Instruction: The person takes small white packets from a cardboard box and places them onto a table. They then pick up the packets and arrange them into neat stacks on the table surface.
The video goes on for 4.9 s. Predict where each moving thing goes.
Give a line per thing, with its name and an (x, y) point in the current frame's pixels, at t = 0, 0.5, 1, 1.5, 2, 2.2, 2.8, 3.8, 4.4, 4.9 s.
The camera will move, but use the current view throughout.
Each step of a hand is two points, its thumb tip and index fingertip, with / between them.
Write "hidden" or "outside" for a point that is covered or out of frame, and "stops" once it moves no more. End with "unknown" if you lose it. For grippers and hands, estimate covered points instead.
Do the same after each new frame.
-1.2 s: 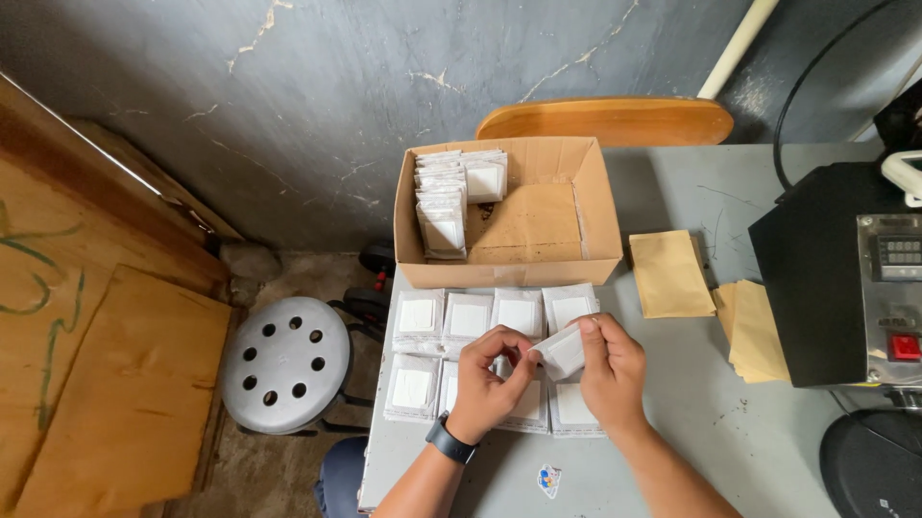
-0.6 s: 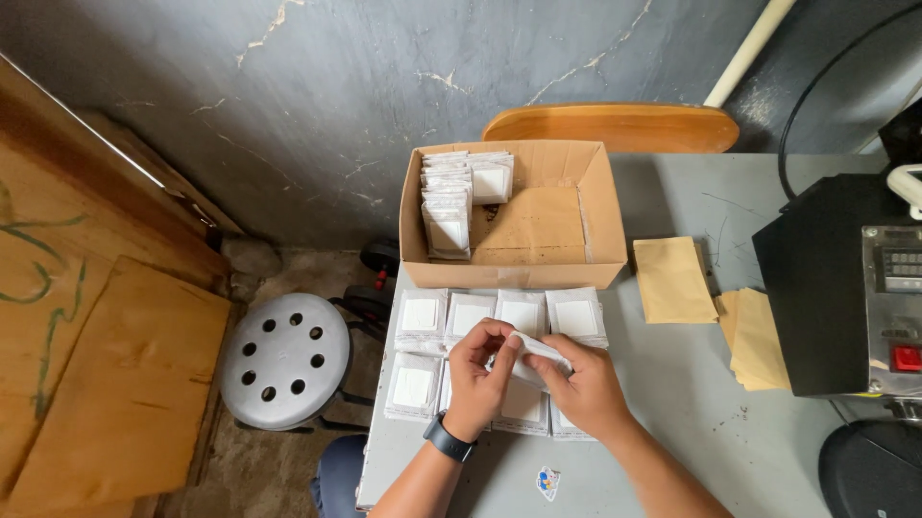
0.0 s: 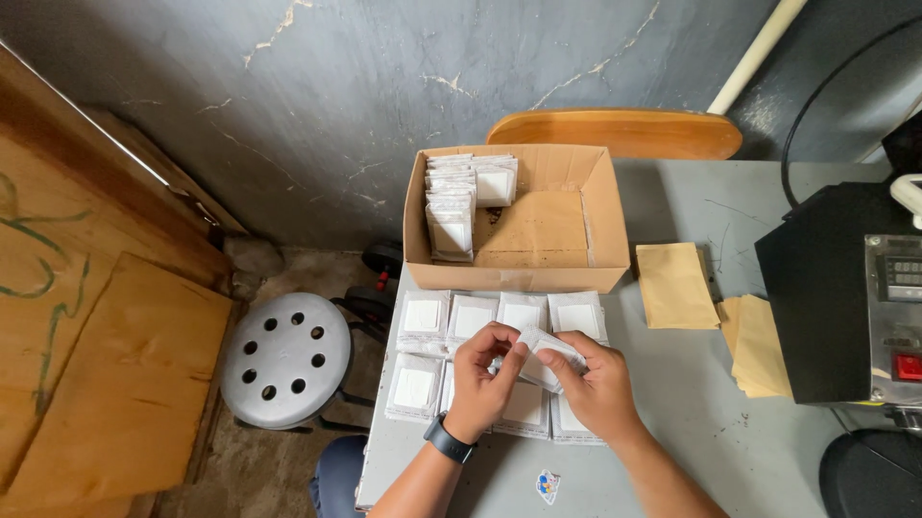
small white packet: (547, 360) (548, 358) (547, 358) (547, 357) (539, 338) (543, 337) (541, 329) (547, 345) (539, 350) (541, 363)
left hand: (522, 341)/(524, 349) (524, 340)/(519, 354) (524, 341)/(509, 363) (515, 338)/(502, 369) (509, 334)/(503, 360) (519, 339)/(512, 357) (517, 342)/(512, 355) (507, 342)/(509, 350) (513, 341)/(511, 344) (529, 348)/(524, 357)
right hand: (543, 352)/(546, 352) (543, 351)/(552, 361) (544, 352)/(561, 370) (544, 353)/(569, 376) (544, 350)/(541, 361) (547, 349)/(546, 360) (543, 355)/(536, 353) (553, 356)/(548, 366) (547, 360)/(534, 352) (555, 354)/(553, 374)

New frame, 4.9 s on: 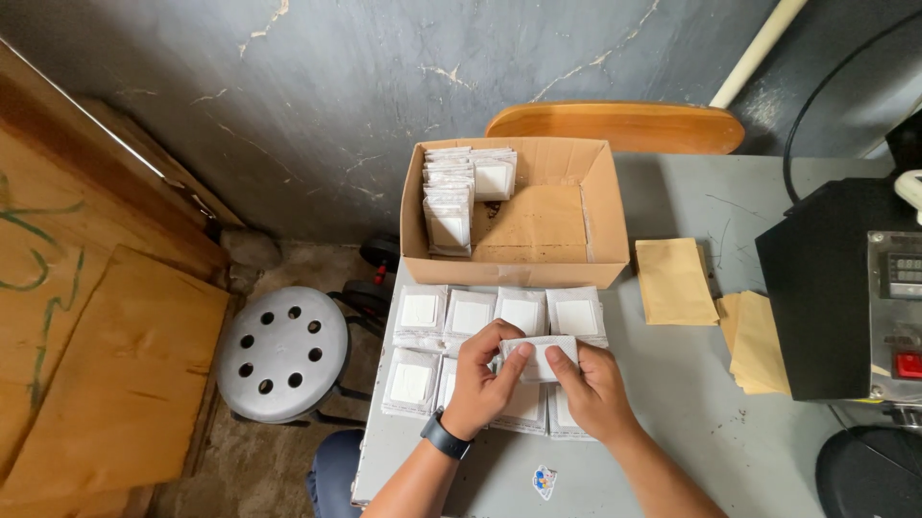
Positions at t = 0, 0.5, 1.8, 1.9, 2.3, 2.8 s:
right hand: (553, 349)/(550, 369) (569, 348)/(566, 374) (548, 348)/(563, 372) (560, 343)/(571, 369) (579, 331)/(589, 360) (540, 351)/(544, 362)

